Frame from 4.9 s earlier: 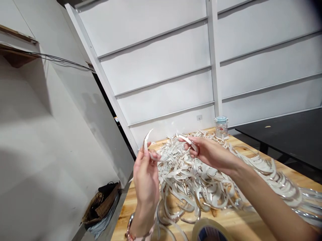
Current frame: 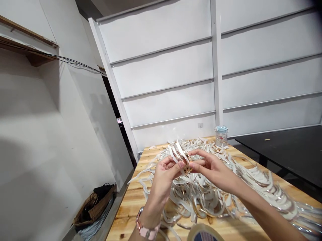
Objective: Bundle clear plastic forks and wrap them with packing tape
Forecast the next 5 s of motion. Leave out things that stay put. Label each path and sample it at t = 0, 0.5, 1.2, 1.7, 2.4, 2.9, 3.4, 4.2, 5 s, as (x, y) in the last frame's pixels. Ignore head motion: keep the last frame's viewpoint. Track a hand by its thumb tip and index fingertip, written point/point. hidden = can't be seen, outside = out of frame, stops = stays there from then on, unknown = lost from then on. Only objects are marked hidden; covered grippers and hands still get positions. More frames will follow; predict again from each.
roll of clear packing tape: (205, 234) (205, 234) (205, 234) (205, 234) (205, 234) (205, 234) (205, 234) outside outside
bunch of curved gold and white plastic pieces: (180, 156) (181, 157) (180, 156) (181, 157) (184, 158) (209, 138) (259, 132) outside outside
left hand: (186, 162)/(184, 160) (188, 163)/(185, 159) (186, 161)/(181, 156) (186, 162)/(182, 157) (189, 163)/(184, 158) (192, 163)/(190, 154) unknown
right hand: (188, 164)/(185, 158) (188, 167)/(186, 159) (187, 168)/(183, 169) (184, 173)/(183, 180) (185, 172)/(182, 177) (205, 146)/(200, 145) (252, 144)/(239, 141) outside outside

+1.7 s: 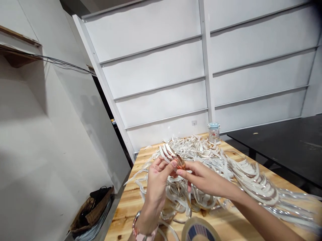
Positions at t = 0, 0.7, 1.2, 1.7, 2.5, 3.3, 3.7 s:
roll of clear packing tape: (201, 232) (201, 232) (201, 232) (201, 232) outside outside outside
bunch of curved gold and white plastic pieces: (172, 157) (175, 158) (198, 137) (239, 131) outside outside outside
left hand: (177, 161)/(174, 157) (179, 162)/(175, 158) (182, 163)/(180, 154) unknown
right hand: (175, 173)/(175, 179) (176, 172)/(174, 176) (194, 145)/(190, 145) (233, 142)/(223, 139) outside outside outside

